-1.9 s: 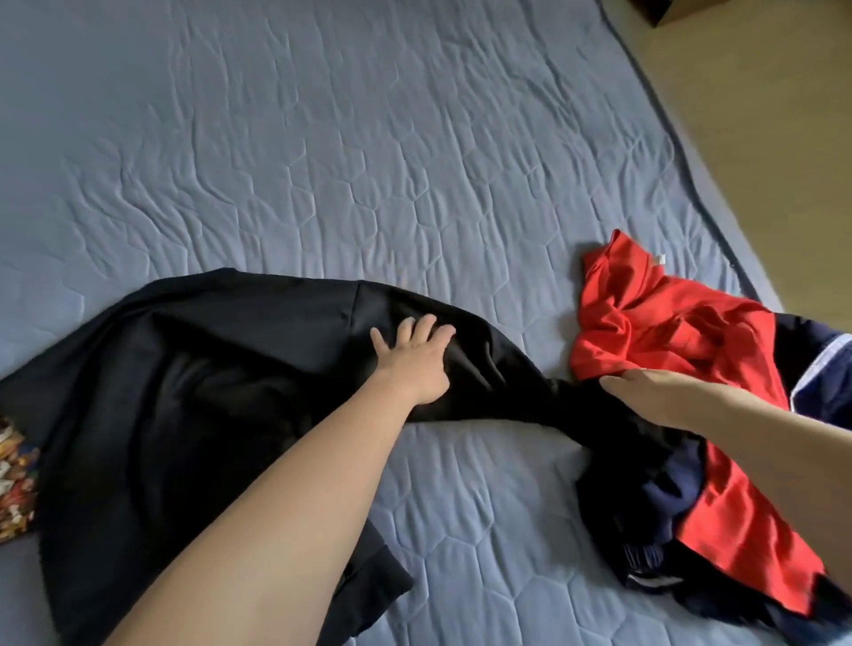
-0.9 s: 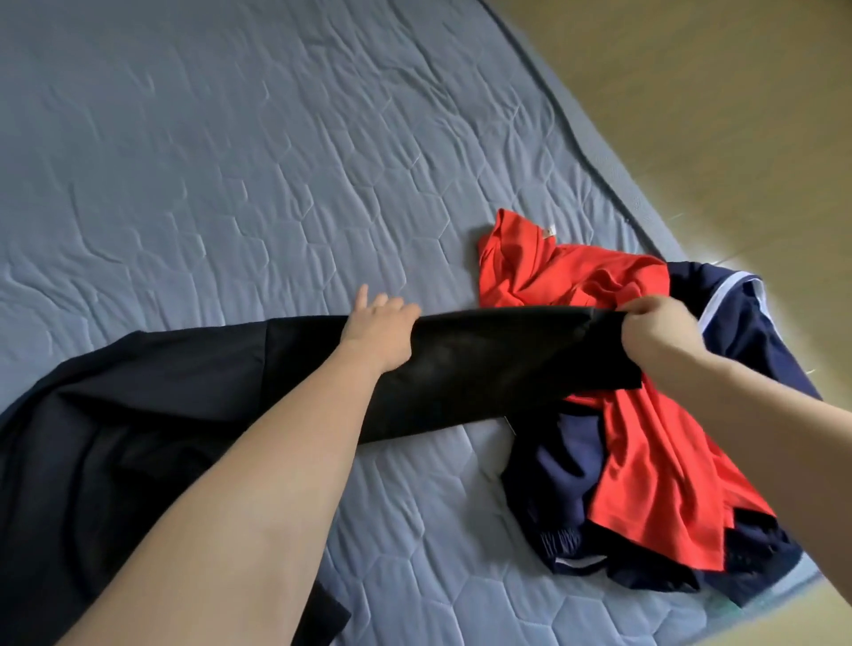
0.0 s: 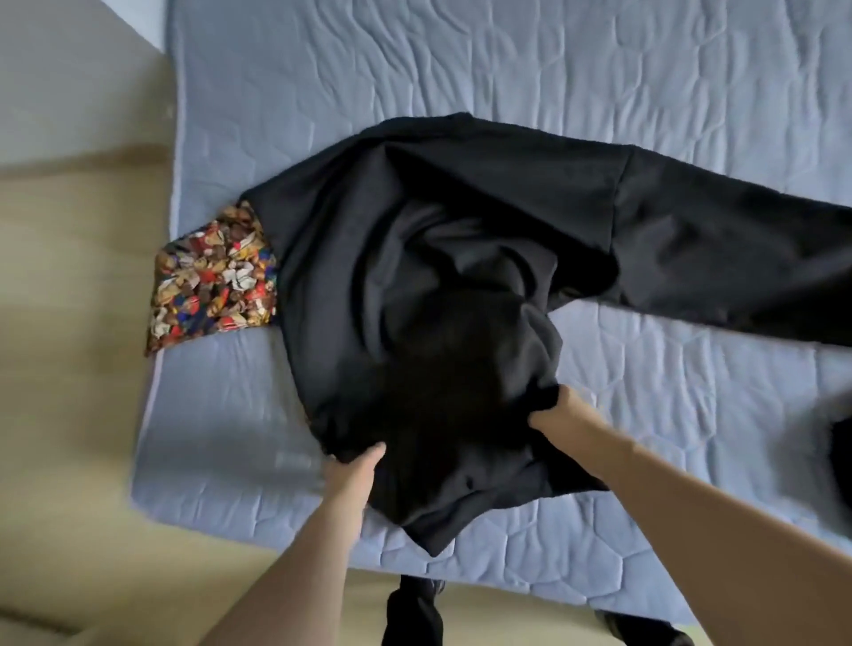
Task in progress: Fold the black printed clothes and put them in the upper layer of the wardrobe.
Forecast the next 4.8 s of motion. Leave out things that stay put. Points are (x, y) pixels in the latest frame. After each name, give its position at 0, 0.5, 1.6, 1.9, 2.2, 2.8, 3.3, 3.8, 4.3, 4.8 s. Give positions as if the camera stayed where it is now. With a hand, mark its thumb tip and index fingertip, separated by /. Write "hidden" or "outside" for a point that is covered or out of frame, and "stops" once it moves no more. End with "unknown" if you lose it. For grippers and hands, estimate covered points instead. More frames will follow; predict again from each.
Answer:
black sweatshirt with teddy bear print: (433, 313) (395, 332) (433, 338) (424, 339) (417, 305) (439, 303) (436, 291) (427, 267) (384, 386) (396, 469)
left hand: (383, 445)/(339, 460) (255, 462)/(253, 470) (344, 531)/(294, 523) (329, 473)/(332, 480) (298, 383)/(272, 359) (373, 357)/(387, 344) (324, 298)/(328, 270) (214, 229)/(226, 203) (44, 531)/(88, 530) outside
right hand: (536, 420)/(540, 413) (479, 433)/(477, 432) (589, 570)/(596, 509) (547, 520)/(576, 493) (576, 386)/(583, 364) (583, 371)/(568, 348) (619, 315)/(627, 299) (665, 220)/(641, 216) (771, 559)/(720, 501) outside

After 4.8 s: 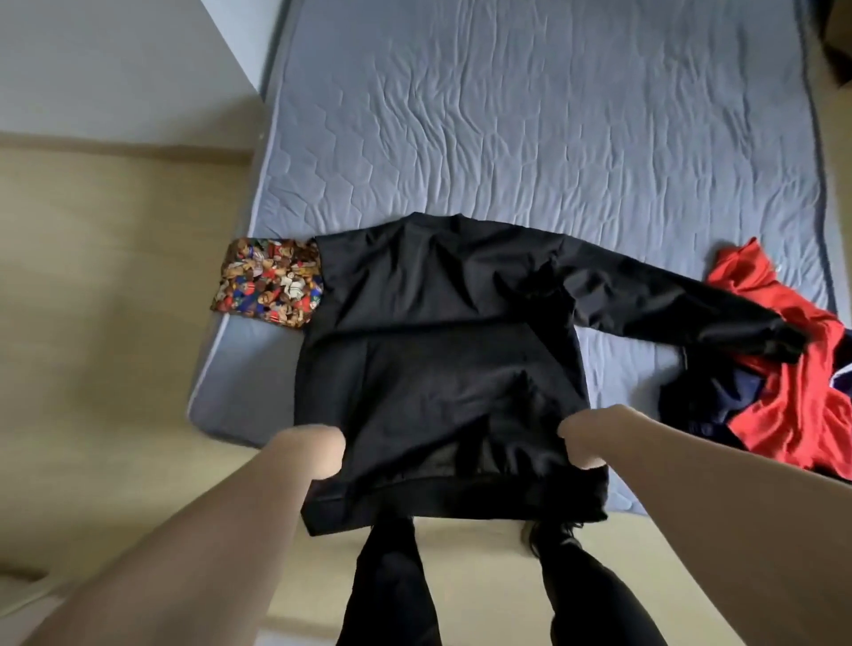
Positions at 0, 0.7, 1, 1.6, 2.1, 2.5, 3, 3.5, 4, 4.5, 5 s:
black sweatshirt with teddy bear print: (446, 360) (441, 341) (445, 310) (445, 299) (437, 308) (425, 321) (411, 329) (355, 337) (370, 311) (426, 330) (444, 318)
left hand: (312, 456)/(319, 468) (378, 261)/(376, 245) (386, 217)/(382, 226) (384, 222)/(388, 216) (403, 246)/(404, 238) (398, 269)/(388, 245) (264, 286)/(244, 301) (190, 308)/(193, 312) (312, 259)/(314, 234) (358, 274)/(355, 247) (385, 240)/(370, 226)
right hand: (585, 448)/(576, 447) (478, 278)/(474, 249) (484, 221)/(490, 219) (493, 218)/(487, 213) (443, 241)/(449, 217) (452, 277)/(462, 255) (318, 280)/(316, 251) (297, 290)/(307, 270) (369, 219)/(357, 242) (445, 262)/(445, 263) (497, 250)/(517, 246)

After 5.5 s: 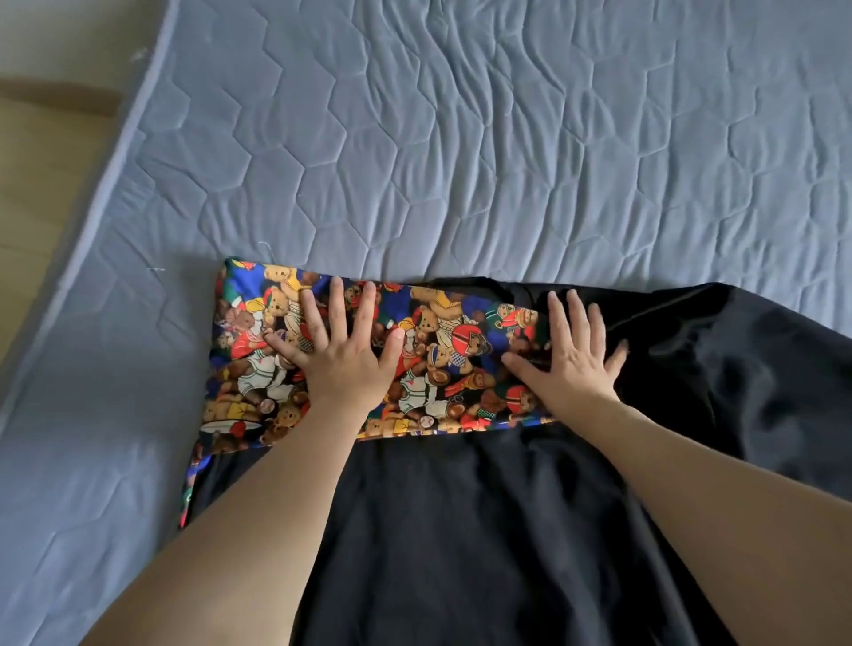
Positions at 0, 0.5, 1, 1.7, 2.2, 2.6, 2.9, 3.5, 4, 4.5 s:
black sweatshirt with teddy bear print: (473, 466) (473, 504) (507, 521) outside outside outside outside (429, 547) (402, 507) (441, 491)
left hand: (396, 326)/(368, 282) (540, 434)/(539, 376) (543, 445)/(551, 414) outside outside outside outside (215, 305)/(241, 289) (204, 340)/(211, 320) (383, 356)/(401, 312)
right hand: (506, 351)/(555, 293) (575, 322)/(593, 308) (625, 354)/(634, 347) outside outside outside outside (422, 396)/(450, 346) (412, 388)/(440, 324) (530, 345)/(577, 302)

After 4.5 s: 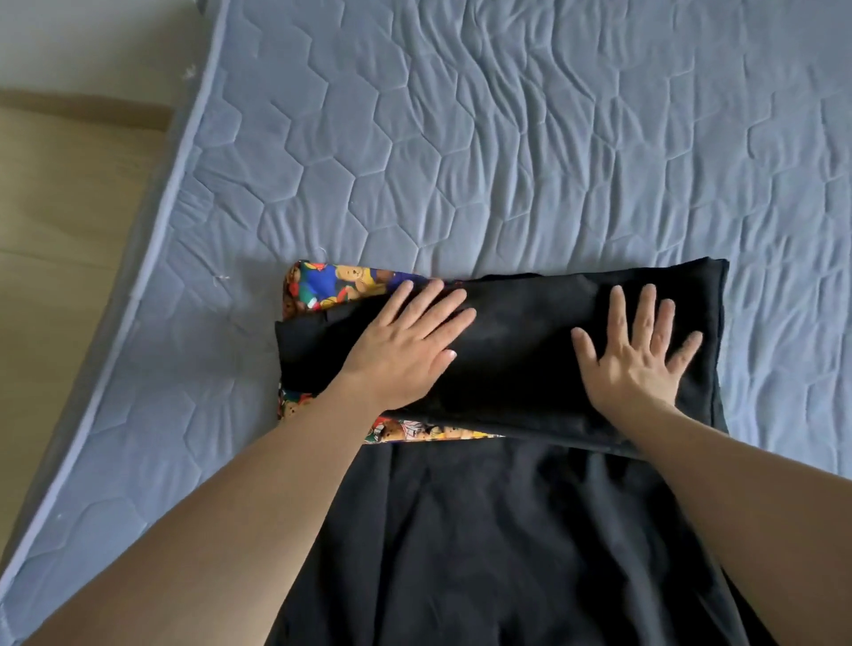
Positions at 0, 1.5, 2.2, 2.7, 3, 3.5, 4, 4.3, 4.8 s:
black sweatshirt with teddy bear print: (506, 466) (519, 520) outside outside (587, 457) (537, 401) (527, 397) stops
left hand: (444, 346)/(458, 304) outside outside (70, 640)/(177, 544) (271, 345)/(290, 343) (356, 295)/(330, 258) (453, 415)/(448, 365) (430, 465)/(393, 438) (427, 493)/(434, 487)
right hand: (579, 331)/(621, 291) outside outside outside (850, 355)/outside (718, 304)/(779, 283) (603, 441)/(609, 383) (760, 481)/(809, 513) (770, 493)/(787, 499)

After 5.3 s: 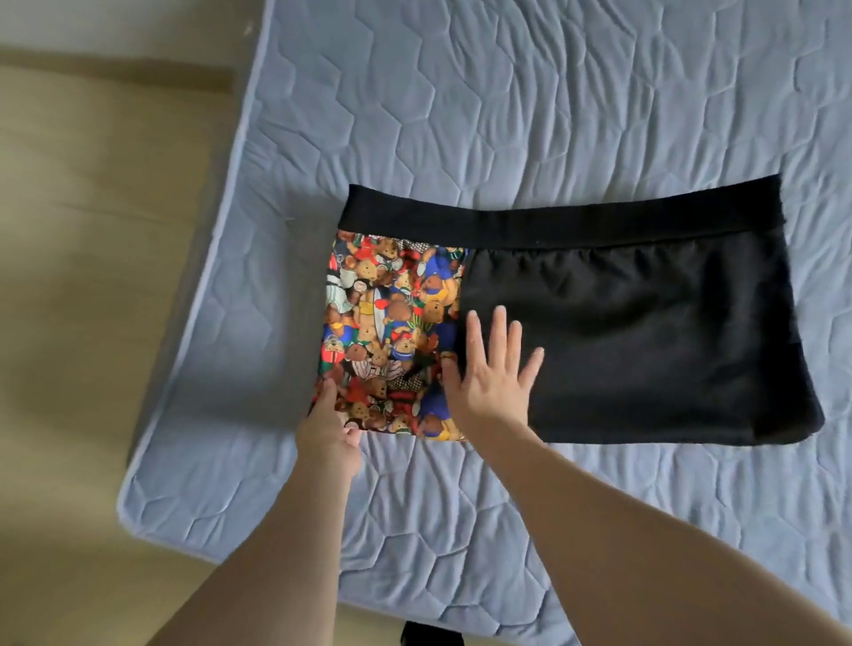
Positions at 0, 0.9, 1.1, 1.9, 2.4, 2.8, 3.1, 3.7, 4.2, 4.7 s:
black sweatshirt with teddy bear print: (559, 326) (514, 325) (531, 314) (723, 328) (682, 324) (653, 338) (694, 415) (685, 405) (683, 458) hidden
left hand: (337, 381)/(336, 381) (344, 270)/(345, 284) (383, 247)/(378, 266) (822, 242)/(800, 237) (795, 209)/(764, 213) (776, 230)/(710, 204) (735, 251)/(644, 269) (656, 329)/(582, 328) (577, 347)/(541, 372) unknown
right hand: (449, 358)/(477, 312) (479, 279)/(473, 241) (593, 279)/(587, 262) (824, 358)/(792, 372) (765, 366)/(766, 371) (749, 324)/(716, 362) (792, 357)/(761, 399) (787, 407)/(757, 429) (851, 417)/(828, 431) unknown

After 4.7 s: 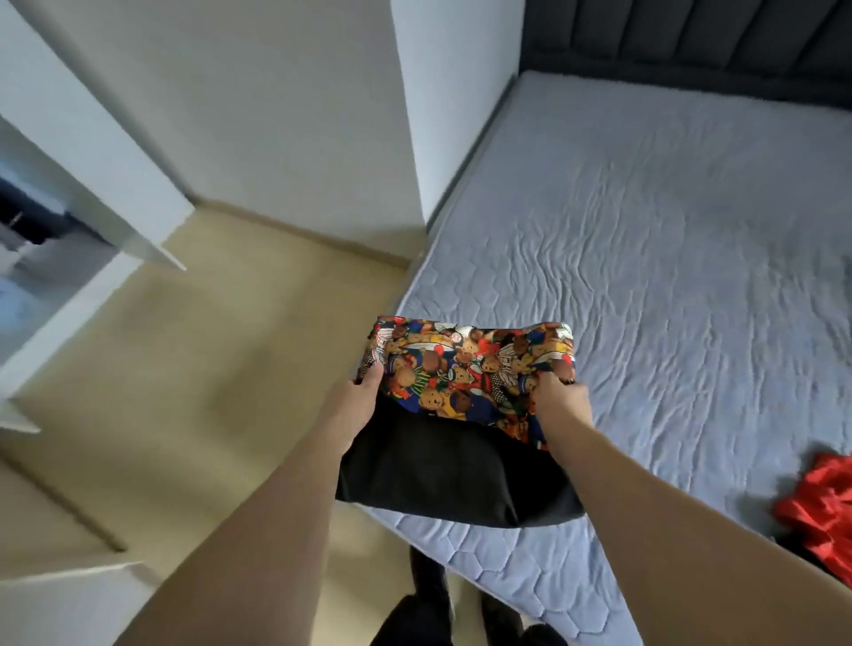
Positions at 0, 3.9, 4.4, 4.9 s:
black sweatshirt with teddy bear print: (463, 420) outside outside outside
left hand: (378, 355)/(367, 385) outside outside outside
right hand: (547, 374)/(557, 384) outside outside outside

